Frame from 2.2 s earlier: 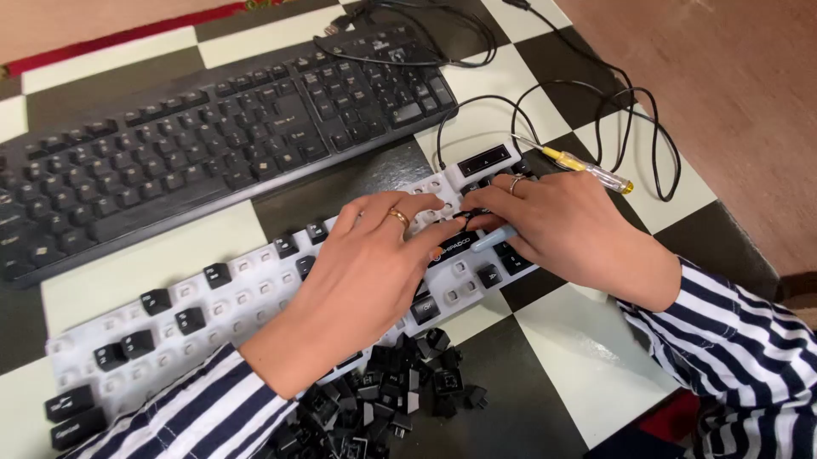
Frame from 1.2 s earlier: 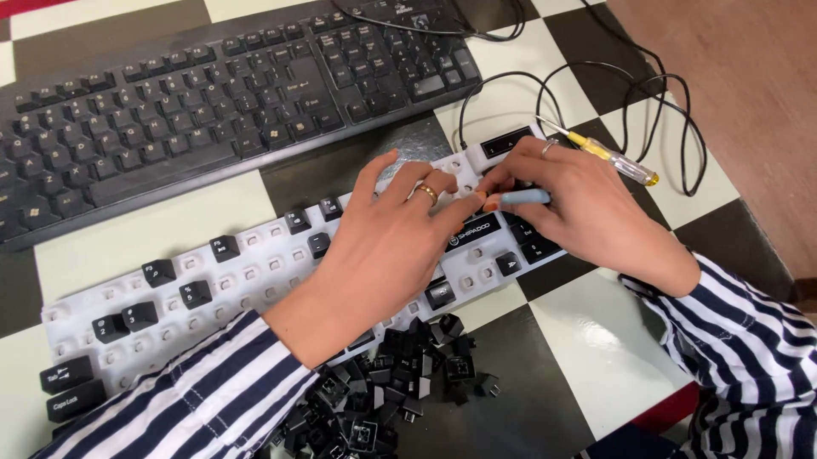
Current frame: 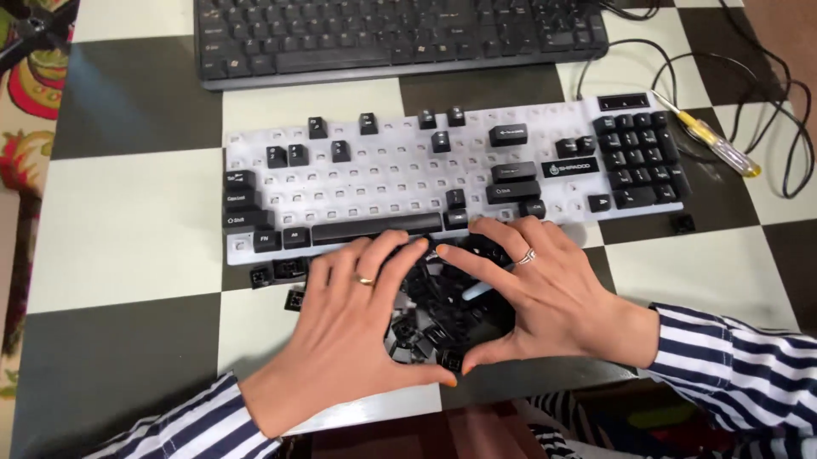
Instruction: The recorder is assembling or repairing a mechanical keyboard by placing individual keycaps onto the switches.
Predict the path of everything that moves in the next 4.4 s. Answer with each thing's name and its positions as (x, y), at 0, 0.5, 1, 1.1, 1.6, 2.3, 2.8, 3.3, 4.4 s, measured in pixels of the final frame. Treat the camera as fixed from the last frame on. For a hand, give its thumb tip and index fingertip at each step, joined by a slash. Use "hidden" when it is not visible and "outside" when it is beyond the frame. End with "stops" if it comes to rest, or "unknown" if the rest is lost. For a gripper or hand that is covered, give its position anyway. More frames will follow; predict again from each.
blue-handled brush: (483, 288) (471, 321) (479, 329) (480, 329) (487, 205) (461, 64) (568, 276) (479, 297) (471, 314)
handful of black keycaps: (428, 312) (432, 304) (431, 301) (430, 301) (441, 181) (405, 78) (385, 89) stops
handful of black keycaps: hidden hidden hidden hidden hidden hidden (441, 281) (453, 297) (447, 286)
left hand: (449, 384)/(410, 238) (424, 334)/(430, 265) (434, 315)/(425, 273) (435, 317)/(425, 275) (447, 208)/(421, 170) (394, 101)/(402, 80) (356, 363)/(308, 254) (459, 404)/(422, 251) (439, 311)/(435, 258)
right hand: (466, 366)/(445, 250) (462, 327)/(443, 284) (453, 322)/(447, 278) (459, 325)/(450, 275) (454, 212)/(467, 153) (434, 98)/(421, 64) (543, 326)/(521, 212) (469, 386)/(444, 252) (454, 311)/(454, 276)

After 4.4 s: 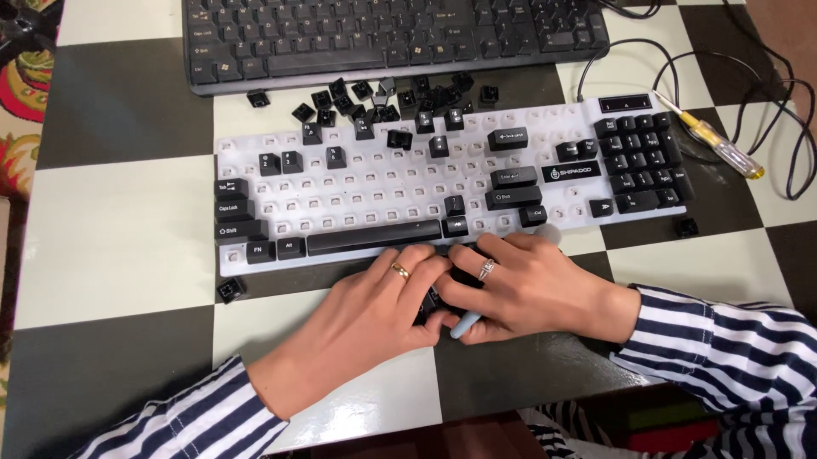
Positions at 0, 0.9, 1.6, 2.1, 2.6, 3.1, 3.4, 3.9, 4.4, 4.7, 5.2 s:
blue-handled brush: (468, 321) (447, 90) (499, 107) (503, 97) (504, 83) (610, 261) (548, 292) (499, 301) (492, 307) (491, 306) (464, 94)
handful of black keycaps: (443, 293) (416, 75) (436, 59) (436, 59) (436, 59) hidden hidden hidden hidden hidden hidden
handful of black keycaps: hidden (500, 267) (500, 267) (500, 267) (500, 267) (500, 267) (500, 267) (478, 300) (475, 293) (480, 292) (455, 119)
left hand: (435, 318)/(431, 264) (411, 88)/(399, 64) (447, 174)/(444, 153) (403, 80)/(405, 58) (346, 178)/(339, 140) (307, 327)/(250, 294) (438, 389)/(408, 275) (469, 341)/(456, 251) (449, 331)/(453, 273) (458, 323)/(458, 276) (448, 137)/(431, 94)
right hand: (451, 318)/(451, 282) (435, 116)/(445, 73) (472, 145)/(471, 110) (476, 128)/(483, 111) (486, 99)/(481, 68) (582, 294)/(621, 220) (519, 348)/(541, 233) (483, 354)/(483, 242) (486, 323)/(478, 258) (484, 318)/(481, 264) (451, 134)/(453, 88)

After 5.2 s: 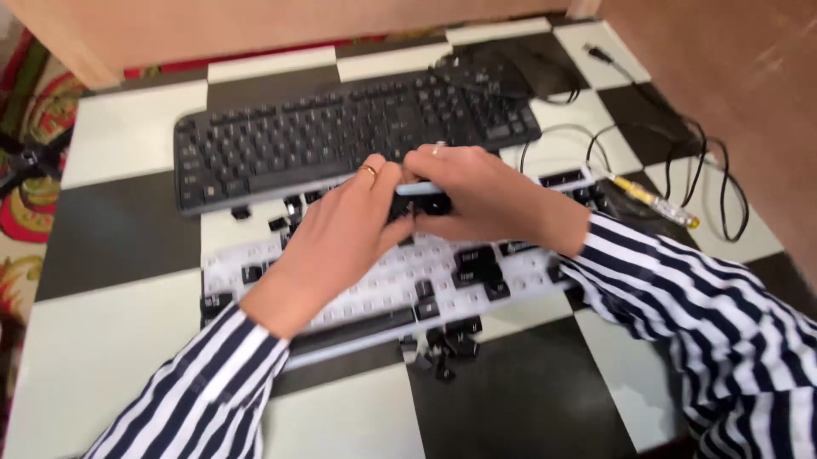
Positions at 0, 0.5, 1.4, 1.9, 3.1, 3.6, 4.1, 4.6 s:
white keyboard with missing keycaps: (419, 268) (419, 268) (419, 268) (419, 268) (419, 268) (418, 264) (423, 283) (421, 302)
blue-handled brush: (421, 189) (440, 144) (634, 297) (508, 361) (417, 247) (479, 175) (482, 208) (472, 220)
handful of black keycaps: (419, 204) (410, 173) (382, 193) (382, 193) hidden hidden hidden hidden
handful of black keycaps: (444, 347) (444, 347) (444, 347) (452, 352) (405, 238) (390, 165) stops
left hand: (413, 224)/(393, 189) (394, 186)/(390, 158) (471, 410)/(458, 340) (460, 418)/(436, 331) (393, 266)/(387, 233) (365, 236)/(328, 191) (351, 245)/(339, 213) (352, 260)/(340, 246)
right hand: (414, 223)/(410, 185) (425, 181)/(429, 149) (618, 306)/(657, 285) (501, 384)/(500, 303) (409, 274)/(404, 214) (454, 195)/(474, 167) (461, 219)/(470, 189) (450, 233)/(452, 212)

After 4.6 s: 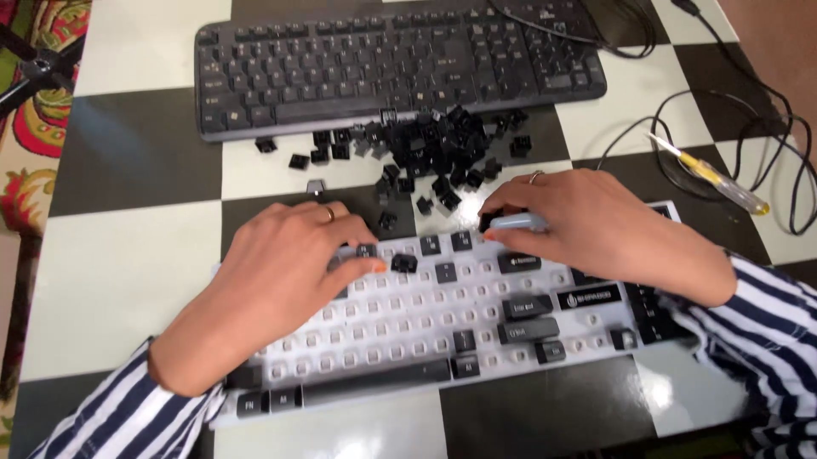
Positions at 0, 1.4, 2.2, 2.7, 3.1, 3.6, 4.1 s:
blue-handled brush: (521, 223) (481, 172) (486, 184) (546, 219) (511, 232) (514, 205) (654, 206)
black Home keycap: hidden hidden (431, 179) (430, 172) (434, 176) (437, 188) (546, 237)
left hand: (379, 267)/(364, 244) (380, 197)/(383, 170) (421, 205)/(433, 162) (429, 185)/(430, 161) (433, 191)/(430, 163) (435, 196)/(427, 169) (547, 258)/(533, 228)
right hand: (494, 237)/(496, 208) (446, 200)/(430, 172) (453, 206)/(440, 182) (506, 230)/(495, 212) (466, 284)/(487, 219) (474, 251)/(499, 198) (590, 243)/(592, 208)

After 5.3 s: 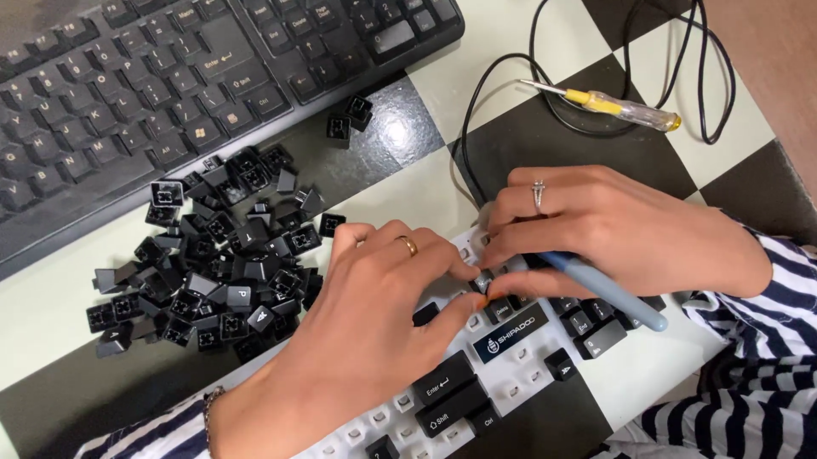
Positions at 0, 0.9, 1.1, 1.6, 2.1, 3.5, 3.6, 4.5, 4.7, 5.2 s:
blue-handled brush: (569, 265) (527, 245) (380, 267) (349, 290) (355, 253) (355, 303) (354, 303) (356, 270) stops
black Home keycap: (483, 282) (462, 299) stops
black O keycap: hidden hidden hidden hidden (279, 281) (285, 302) (285, 302) (280, 267) stops
left hand: (472, 307)/(463, 284) (311, 285)/(302, 245) (206, 321)/(216, 274) (214, 328)/(217, 296) (228, 337)/(204, 304) (235, 331)/(241, 317) (234, 330)/(239, 316) (212, 344)/(167, 306) (216, 349)/(200, 316) (197, 297)/(216, 277)
right hand: (504, 305)/(491, 268) (448, 254)/(403, 225) (345, 267)/(270, 246) (291, 295)/(263, 266) (292, 280)/(289, 269) (299, 315)/(275, 283) (295, 320)/(282, 285) (302, 271)/(287, 245) (305, 280)/(296, 252) (306, 283)/(284, 252)

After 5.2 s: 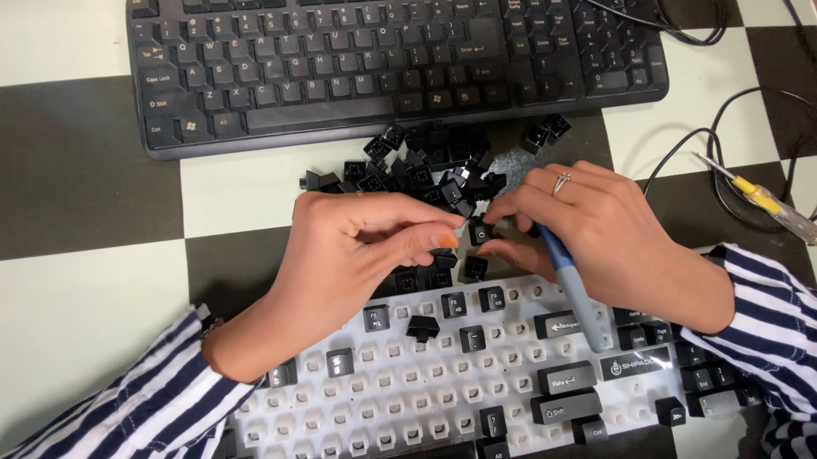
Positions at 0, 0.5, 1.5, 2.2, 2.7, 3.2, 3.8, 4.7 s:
blue-handled brush: (559, 252) (560, 255) (556, 261) (547, 262) stops
black P keycap: hidden (455, 220) (461, 248) (458, 245) (458, 244) (463, 259) (464, 369) (465, 372)
left hand: (439, 228)/(454, 217) (434, 224)/(459, 207) (454, 272)/(465, 235) (456, 267)/(460, 230) (457, 263)/(461, 229) (456, 275)/(462, 244) (452, 378)/(439, 367) (448, 383)/(431, 381)
right hand: (498, 250)/(496, 217) (498, 246)/(497, 215) (491, 253)/(498, 226) (491, 256)/(479, 224) (487, 250)/(483, 225) stops

